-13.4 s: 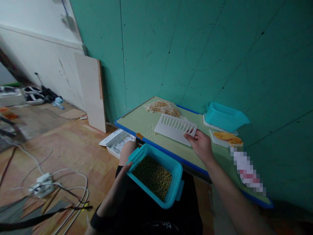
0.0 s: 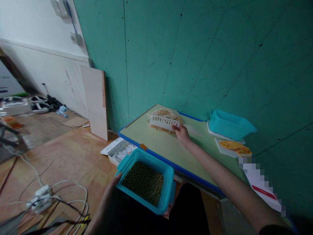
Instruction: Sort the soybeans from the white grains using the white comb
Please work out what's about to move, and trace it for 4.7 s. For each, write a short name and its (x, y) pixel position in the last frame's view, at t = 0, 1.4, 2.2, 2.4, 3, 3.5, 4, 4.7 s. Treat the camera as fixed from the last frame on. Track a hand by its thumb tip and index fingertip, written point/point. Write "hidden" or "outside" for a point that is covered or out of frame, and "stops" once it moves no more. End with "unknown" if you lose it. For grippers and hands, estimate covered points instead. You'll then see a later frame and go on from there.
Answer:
white slotted comb: (164, 123) (157, 118) (158, 126) (160, 123) (134, 125) (134, 129) (157, 128) (154, 131)
teal basket of soybeans: hidden (141, 177) (140, 177) (139, 176) (115, 159) (115, 158) (134, 164) (139, 166)
right hand: (170, 124)/(172, 128) (162, 119)/(164, 122) (166, 128)/(168, 130) (167, 125)/(168, 128) (141, 126)/(142, 129) (142, 129)/(144, 133) (164, 132)/(163, 133) (161, 134)/(161, 136)

